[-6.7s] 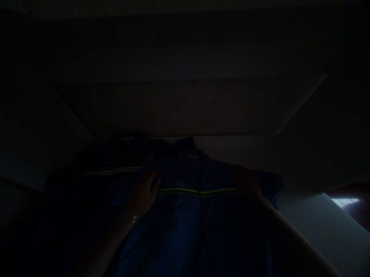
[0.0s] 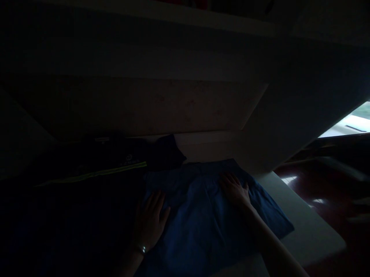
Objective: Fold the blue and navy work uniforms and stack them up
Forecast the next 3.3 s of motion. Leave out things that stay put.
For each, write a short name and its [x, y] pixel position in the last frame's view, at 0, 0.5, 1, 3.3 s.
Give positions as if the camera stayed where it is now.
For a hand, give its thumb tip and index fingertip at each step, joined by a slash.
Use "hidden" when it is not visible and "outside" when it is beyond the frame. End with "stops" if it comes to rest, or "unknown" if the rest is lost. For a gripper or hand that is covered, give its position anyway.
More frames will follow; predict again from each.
blue work shirt: [205, 215] [202, 212] [214, 183] [256, 176]
navy shirt with thin yellow stripes: [87, 219] [87, 219] [87, 219] [179, 236]
left hand: [168, 209]/[165, 194] [168, 209]/[166, 195] [191, 174]/[186, 165] outside/[188, 271]
right hand: [221, 181]/[220, 173] [221, 180]/[220, 172] [232, 165]/[229, 159] [218, 203]/[215, 187]

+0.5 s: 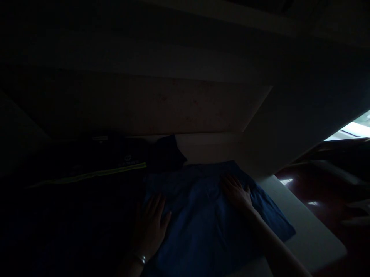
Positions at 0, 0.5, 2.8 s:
blue work shirt: [205, 217] [217, 187] [260, 180]
navy shirt with thin yellow stripes: [84, 222] [84, 222] [181, 242]
left hand: [169, 213]/[166, 198] [193, 177]/[187, 167] outside
right hand: [222, 183]/[222, 175] [233, 167]/[230, 161] [221, 207]/[217, 190]

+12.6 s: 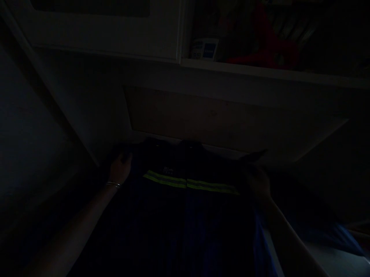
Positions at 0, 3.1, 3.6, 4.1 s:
navy shirt with wide reflective stripe: [185, 223] [197, 212] [199, 212] [283, 201]
right hand: [242, 171]/[246, 165] [247, 203]/[246, 197] [248, 196]/[245, 193] unknown

